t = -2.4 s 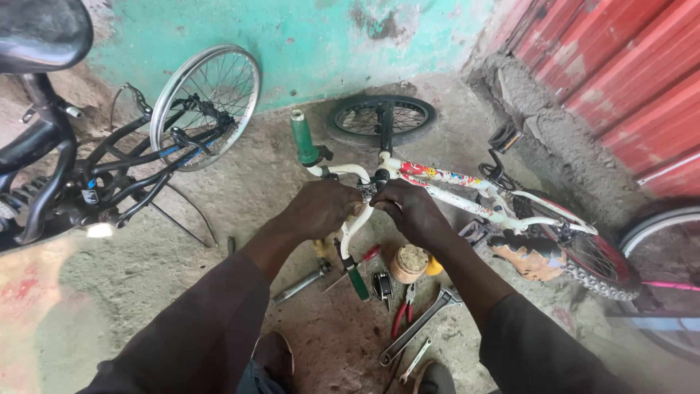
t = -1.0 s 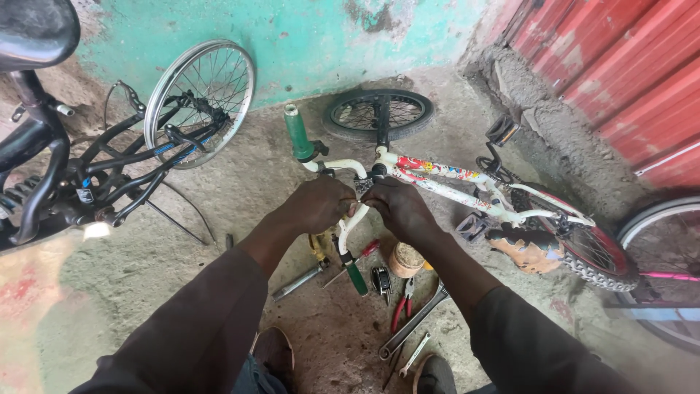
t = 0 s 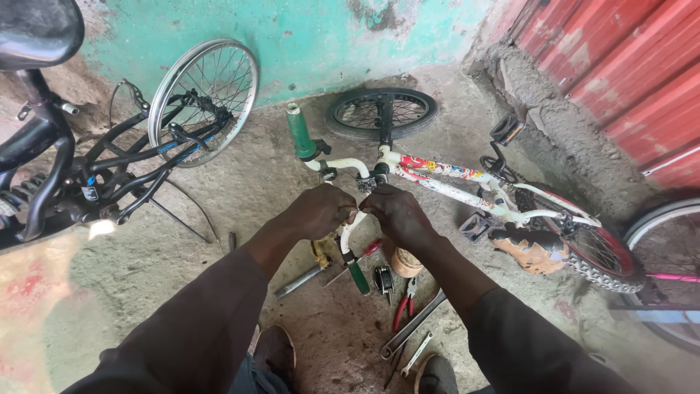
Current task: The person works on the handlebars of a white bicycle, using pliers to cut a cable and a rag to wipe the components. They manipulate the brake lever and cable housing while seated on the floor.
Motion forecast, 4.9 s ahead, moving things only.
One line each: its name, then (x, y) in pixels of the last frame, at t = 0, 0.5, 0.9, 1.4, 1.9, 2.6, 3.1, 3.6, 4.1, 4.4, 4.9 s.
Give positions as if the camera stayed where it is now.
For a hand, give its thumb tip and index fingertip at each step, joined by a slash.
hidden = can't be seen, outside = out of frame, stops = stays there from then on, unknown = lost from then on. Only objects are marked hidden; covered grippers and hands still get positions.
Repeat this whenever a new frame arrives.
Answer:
dirty yellow rag: (320, 252) (321, 240) (330, 230) (333, 231) (316, 244) (311, 173) (345, 254) (390, 359) (394, 344) (384, 316) (408, 308)
red-handled pliers: (405, 304) (405, 304) (405, 304) (405, 304) (405, 304) (405, 304) (405, 304) (405, 304) (405, 304) (414, 282) (428, 341)
black cable housing: hidden (350, 201) (296, 238) (296, 240) (320, 234) (349, 226) (552, 272) hidden hidden hidden hidden
left hand: (349, 209)/(348, 223) (347, 203)/(354, 210) (352, 194)/(357, 207) (352, 195)/(357, 209) (349, 202)/(358, 206) (288, 132)/(304, 140) (321, 174)/(299, 174) (387, 273)/(425, 319) (375, 293)/(380, 302) (368, 284)/(378, 293) (382, 269)/(397, 279)
right hand: (361, 209)/(368, 213) (362, 202)/(366, 203) (368, 196)/(368, 194) (368, 196)/(368, 196) (365, 201)/(369, 203) (362, 296)/(343, 317) (509, 273)/(482, 279) (404, 294)/(400, 294) (410, 300)/(412, 306) (401, 299)/(410, 295) (420, 306)/(420, 313)

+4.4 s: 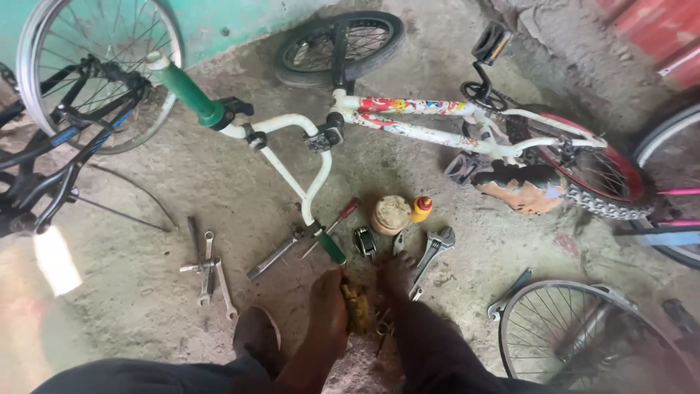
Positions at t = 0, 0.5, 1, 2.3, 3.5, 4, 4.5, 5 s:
dirty yellow rag: (357, 306) (381, 296) outside outside (288, 225) (270, 265) (276, 255) (267, 224)
red-handled pliers: (398, 250) (411, 324) outside (339, 311) (330, 318) (333, 312) (335, 310) (326, 325)
black cable housing: hidden hidden (369, 329) outside (233, 144) (231, 140) (240, 138) hidden
left hand: (335, 272)/(347, 281) (346, 254)/(365, 265) (393, 367)/(407, 387) outside (241, 141)/(261, 147) (249, 148)/(268, 156) (254, 152)/(283, 153) (206, 149)/(228, 149)
right hand: (391, 264)/(400, 259) (406, 277)/(406, 285) (473, 309)/(455, 293) (324, 310)/(321, 311) (334, 371)/(319, 354) (331, 376)/(329, 378) (332, 381)/(304, 355) outside

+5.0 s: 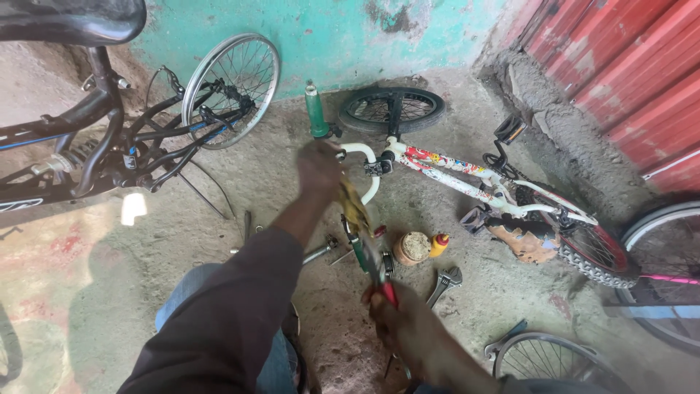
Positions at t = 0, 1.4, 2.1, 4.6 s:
dirty yellow rag: (351, 202) (354, 257) (397, 167) (370, 155)
red-handled pliers: (380, 276) (402, 334) stops
black cable housing: hidden (422, 189) (451, 128) (390, 128)
left hand: (328, 146)/(341, 149) (396, 193)/(414, 170) (416, 117)/(414, 117) (378, 119)/(375, 113)
right hand: (374, 295)/(362, 308) (437, 212)/(425, 219) (491, 155)/(479, 161) (677, 184)/(686, 193)

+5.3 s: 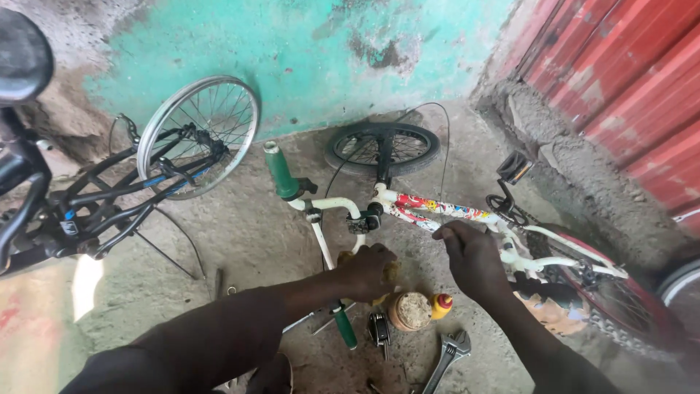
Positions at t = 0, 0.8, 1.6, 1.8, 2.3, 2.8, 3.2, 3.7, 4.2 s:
dirty yellow rag: (377, 279) (366, 289) stops
black cable housing: (345, 162) (333, 187) (287, 248) (296, 254) (309, 197) (304, 228) (302, 227) (318, 202) (338, 197)
thin steel brake wire: (446, 153) (412, 175) hidden hidden hidden hidden hidden hidden hidden
left hand: (391, 285)/(392, 259) (295, 208)/(302, 187) (272, 254)/(276, 254) (300, 238)/(305, 234) (298, 215)/(306, 193) (292, 238)/(298, 238) (296, 235)/(299, 249) (288, 236)/(299, 235) (404, 257)/(404, 273)
right hand: (447, 232)/(438, 236) (407, 220)/(402, 223) (418, 219)/(419, 207) (387, 269)/(382, 251) (421, 242)/(417, 242) (432, 257)/(428, 261) (419, 250)/(412, 252) (414, 234)/(412, 236) (422, 238)/(425, 241)

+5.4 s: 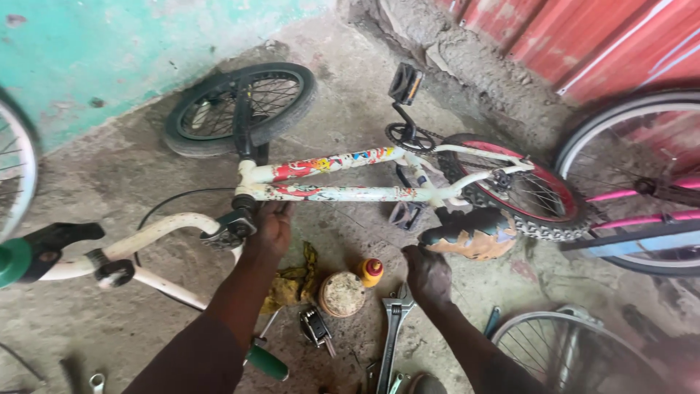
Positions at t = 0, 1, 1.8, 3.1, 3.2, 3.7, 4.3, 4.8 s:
black cable housing: (175, 198) (186, 192) (199, 219) (207, 223) (222, 210) (270, 230) (329, 255) (454, 290)
thin steel brake wire: (366, 241) (380, 229) hidden hidden hidden hidden (261, 266) (305, 285)
left hand: (278, 197)/(268, 192) (284, 196)/(278, 192) (322, 215)/(325, 213) (198, 293)/(207, 285) (195, 293)/(201, 287) (225, 266)/(238, 262) (236, 260)/(237, 272) (235, 269)/(230, 273)
right hand: (405, 253)/(402, 252) (420, 239)/(423, 229) (347, 238)/(346, 229) (338, 248)/(342, 221) (334, 253)/(335, 224) (330, 247)/(335, 216) (315, 262)/(318, 258) (486, 296)/(477, 293)

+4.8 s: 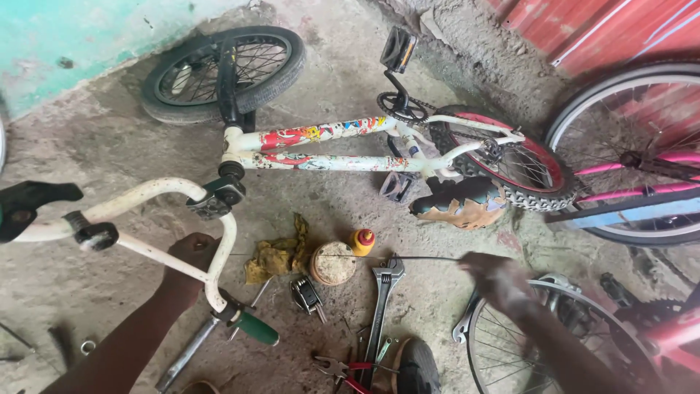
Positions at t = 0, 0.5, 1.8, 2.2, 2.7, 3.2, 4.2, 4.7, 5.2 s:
black cable housing: (443, 259) (557, 279) outside outside outside outside (583, 205) (446, 192) (345, 153)
thin steel brake wire: (295, 255) (283, 201) hidden hidden hidden hidden hidden hidden (222, 233)
left hand: (223, 240)/(218, 244) (189, 274)/(191, 272) outside outside outside/(43, 255) outside (313, 314)/(334, 346) (109, 365)/(104, 362) (213, 270)/(226, 265)
right hand: (474, 264)/(466, 262) (575, 293)/(567, 283) outside (278, 341)/(257, 320) (293, 308)/(273, 304) (311, 360)/(304, 363) (406, 304)/(370, 258) (388, 199)/(363, 196) (319, 173)/(306, 181)

